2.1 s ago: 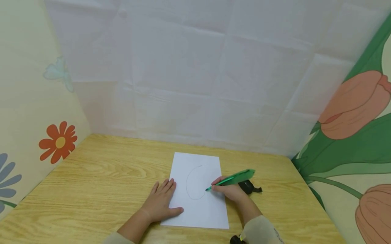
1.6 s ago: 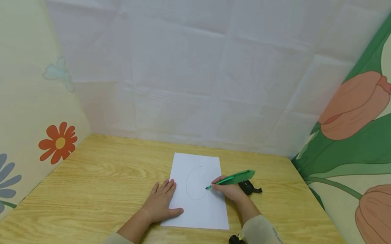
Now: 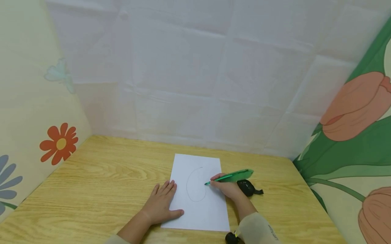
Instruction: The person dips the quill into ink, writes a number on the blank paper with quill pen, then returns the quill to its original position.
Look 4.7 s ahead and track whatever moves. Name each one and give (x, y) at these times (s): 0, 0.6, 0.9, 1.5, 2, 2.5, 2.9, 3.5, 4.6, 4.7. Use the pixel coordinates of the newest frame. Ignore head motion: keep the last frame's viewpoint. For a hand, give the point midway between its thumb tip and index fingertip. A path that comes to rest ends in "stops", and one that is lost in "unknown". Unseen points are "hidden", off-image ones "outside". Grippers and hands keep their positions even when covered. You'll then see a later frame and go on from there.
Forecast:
green feather quill pen: (231, 177) (230, 176) (229, 175) (227, 174) (226, 174) (225, 173) (224, 173) stops
right hand: (204, 182) (203, 181) (202, 180) (201, 179) (200, 179) (198, 178) (197, 178) stops

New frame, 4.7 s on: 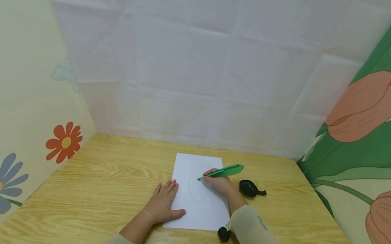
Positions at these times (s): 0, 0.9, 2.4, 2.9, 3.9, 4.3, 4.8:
green feather quill pen: (223, 172) (219, 172) (216, 173) (215, 173) (220, 174) (227, 177) (236, 182)
right hand: (196, 177) (193, 178) (190, 178) (189, 178) (193, 177) (199, 178) (207, 179)

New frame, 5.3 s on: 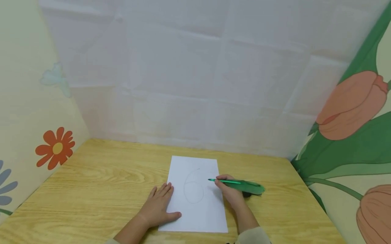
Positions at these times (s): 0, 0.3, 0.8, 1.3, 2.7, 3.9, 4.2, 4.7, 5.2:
green feather quill pen: (238, 184) (246, 186) (262, 190) (268, 195) (267, 196) (263, 207) (264, 211) (259, 196) hidden
right hand: (209, 179) (216, 178) (232, 177) (245, 179) (255, 177) (252, 187) (251, 193) (251, 196) unknown

